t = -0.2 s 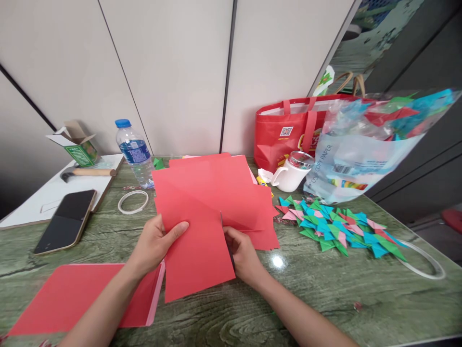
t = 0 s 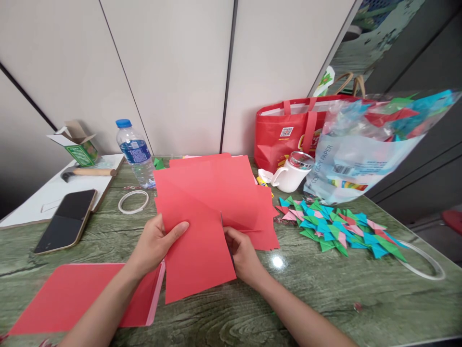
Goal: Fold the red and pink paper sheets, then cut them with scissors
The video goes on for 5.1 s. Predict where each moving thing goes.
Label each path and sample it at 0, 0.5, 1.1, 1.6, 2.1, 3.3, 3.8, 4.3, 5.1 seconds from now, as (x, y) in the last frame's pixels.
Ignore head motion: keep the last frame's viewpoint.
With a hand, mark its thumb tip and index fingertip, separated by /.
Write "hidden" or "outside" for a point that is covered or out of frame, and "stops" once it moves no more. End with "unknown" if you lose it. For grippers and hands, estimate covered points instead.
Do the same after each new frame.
red paper sheet: (208, 214) (207, 214) (207, 214) (207, 216) (210, 219) (210, 221) (210, 221) (210, 222) (213, 226)
left hand: (187, 224)/(185, 221) (186, 222)/(184, 219) (187, 224)/(183, 220) (188, 223)/(184, 218) (192, 227)/(189, 223) (193, 229)/(190, 225) (193, 228)/(190, 225) (193, 229)/(190, 224) (196, 231)/(194, 226)
right hand: (207, 258)/(211, 239) (208, 260)/(209, 242) (208, 258)/(210, 245) (209, 256)/(211, 247) (209, 255)/(211, 237) (210, 252)/(212, 236) (211, 252)/(213, 240) (211, 251)/(215, 242) (212, 248)/(215, 237)

